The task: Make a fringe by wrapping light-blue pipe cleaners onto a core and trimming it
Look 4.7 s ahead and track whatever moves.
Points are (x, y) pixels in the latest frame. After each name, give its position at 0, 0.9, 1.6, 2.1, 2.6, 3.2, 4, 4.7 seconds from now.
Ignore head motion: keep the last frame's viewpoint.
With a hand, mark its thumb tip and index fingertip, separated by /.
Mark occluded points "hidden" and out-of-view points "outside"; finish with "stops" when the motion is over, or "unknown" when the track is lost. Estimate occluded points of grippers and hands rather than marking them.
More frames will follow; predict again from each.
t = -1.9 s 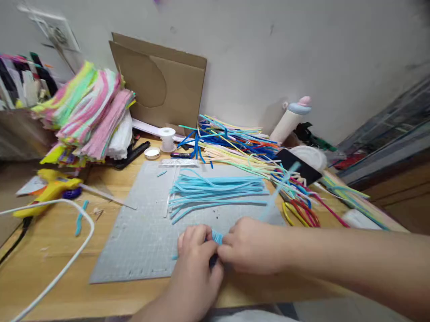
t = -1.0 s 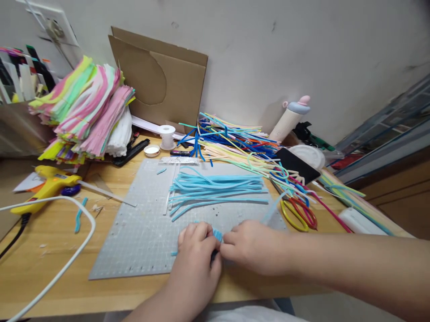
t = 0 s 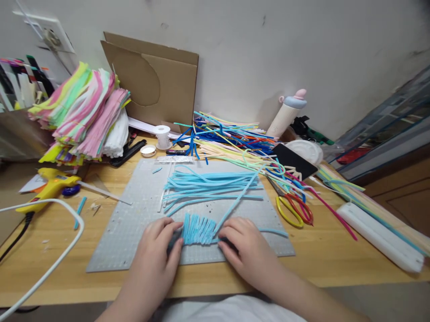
light-blue pipe cleaner fringe: (200, 230) (206, 242) (205, 238) (201, 237) (204, 235) (206, 236) (208, 243) (187, 226)
left hand: (180, 239)/(185, 226) (196, 258)/(206, 237) (204, 274)/(207, 230) (193, 258)/(198, 230) (200, 265)/(206, 233) (200, 266)/(209, 233) (205, 269)/(213, 235) (213, 273)/(212, 231)
right hand: (222, 243)/(219, 241) (226, 257)/(214, 253) (219, 246)/(210, 237) (219, 247)/(210, 238) (219, 248)/(210, 238) (220, 245)/(210, 235) (218, 244)/(211, 239) (218, 243)/(216, 247)

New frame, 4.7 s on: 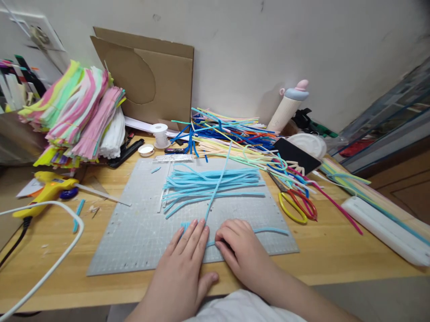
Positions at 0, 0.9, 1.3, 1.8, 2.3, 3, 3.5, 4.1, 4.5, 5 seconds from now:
light-blue pipe cleaner fringe: (187, 225) (203, 240) (202, 237) (201, 238) (196, 237) (200, 236) (206, 202) (195, 175) (196, 175) (201, 198)
left hand: (215, 272)/(213, 230) (205, 249)/(211, 232) (202, 244)/(209, 236) (199, 247)/(208, 235) (185, 254)/(194, 238) (182, 246)/(180, 254) (201, 177)/(207, 175) (198, 163)/(203, 156) (208, 165)/(210, 159) (207, 188)/(210, 186)
right hand: (220, 242)/(218, 246) (215, 243)/(210, 245) (215, 243)/(210, 247) (212, 246)/(208, 250) (214, 246)/(208, 250) (221, 240)/(217, 245) (224, 186)/(228, 192) (245, 185)/(239, 160) (219, 174)/(215, 179) (215, 187)/(212, 189)

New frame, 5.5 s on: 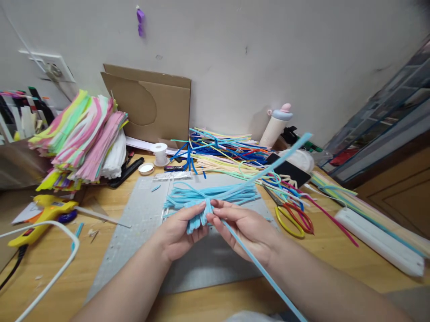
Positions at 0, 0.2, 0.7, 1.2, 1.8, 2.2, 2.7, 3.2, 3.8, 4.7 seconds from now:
light-blue pipe cleaner fringe: (199, 217) (195, 215) (204, 217) (206, 214) (210, 225) (209, 226) (215, 223) (216, 224) (218, 225) (211, 214)
left hand: (206, 204)/(208, 203) (208, 206)/(209, 203) (219, 217)/(217, 207) (202, 197)/(198, 188) (208, 215)/(207, 220) (211, 213)/(210, 211) (209, 209)/(211, 206) (210, 210)/(213, 207) (210, 213)/(213, 214) (202, 199)/(199, 191)
right hand: (214, 213)/(213, 202) (209, 209)/(209, 203) (214, 208)/(213, 206) (220, 202)/(217, 203) (213, 210)/(211, 210) (210, 212)/(210, 212) (211, 211)/(208, 211) (213, 210)/(205, 210) (213, 208)/(207, 210) (220, 198)/(214, 200)

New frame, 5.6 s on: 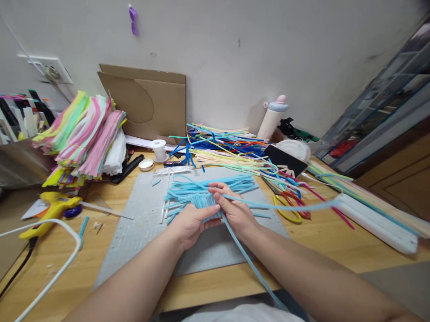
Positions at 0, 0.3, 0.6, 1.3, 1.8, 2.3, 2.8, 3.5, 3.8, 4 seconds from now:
light-blue pipe cleaner fringe: (205, 204) (204, 203) (202, 201) (203, 202) (198, 199) (211, 212) (213, 211) stops
left hand: (222, 205)/(221, 194) (221, 207)/(222, 202) (219, 204)/(220, 200) (221, 208)/(221, 204) (217, 203)/(215, 201) (228, 223)/(224, 222) (225, 215)/(224, 216) (221, 210)/(223, 212) (223, 211)/(224, 215) (223, 211)/(226, 218)
right hand: (215, 193)/(209, 191) (217, 191)/(210, 189) (214, 192)/(215, 194) (218, 190)/(218, 194) (219, 199)/(226, 212) (220, 209)/(219, 211) (220, 206)/(223, 208) (218, 200)/(220, 203) stops

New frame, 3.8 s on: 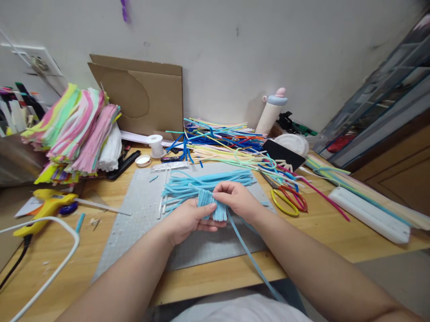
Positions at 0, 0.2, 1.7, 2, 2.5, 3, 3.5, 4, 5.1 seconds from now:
light-blue pipe cleaner fringe: (212, 204) (213, 204) (209, 201) (209, 199) (204, 196) (201, 197) (196, 192) (201, 196) (200, 197)
left hand: (220, 205)/(222, 209) (220, 206)/(223, 212) (217, 199)/(220, 199) (214, 197)/(218, 198) (214, 196)/(215, 194) (217, 203)/(220, 202) (212, 198)/(216, 196) (216, 202)/(218, 205) (217, 202)/(219, 200)
right hand: (212, 196)/(216, 198) (213, 194)/(216, 198) (214, 190)/(219, 195) (216, 188)/(220, 194) (213, 190)/(217, 195) (210, 191)/(214, 196) (219, 191)/(211, 185) (217, 190)/(212, 192) (213, 193)/(212, 192)

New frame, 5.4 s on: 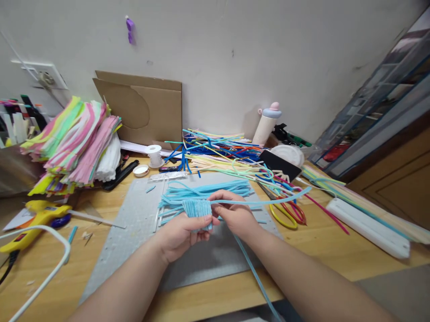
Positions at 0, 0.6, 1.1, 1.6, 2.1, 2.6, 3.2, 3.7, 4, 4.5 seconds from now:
light-blue pipe cleaner fringe: (198, 211) (198, 213) (197, 211) (198, 212) (197, 211) (197, 210) (197, 210) (201, 211) (202, 220) (195, 222)
left hand: (214, 218)/(217, 217) (215, 221)/(218, 219) (214, 218)/(216, 217) (215, 220)/(217, 219) (214, 214)/(213, 210) (213, 212)/(213, 208) (214, 214)/(212, 218) (217, 214)/(215, 211) (199, 202)/(195, 192) (200, 207)/(197, 209)
right hand: (209, 205)/(209, 203) (211, 207)/(210, 205) (210, 206)/(208, 203) (210, 203)/(209, 203) (209, 202)/(210, 203) (208, 206)/(209, 203) (209, 205)/(211, 207) (211, 201)/(212, 204) (205, 206)/(205, 207) (204, 212)/(205, 212)

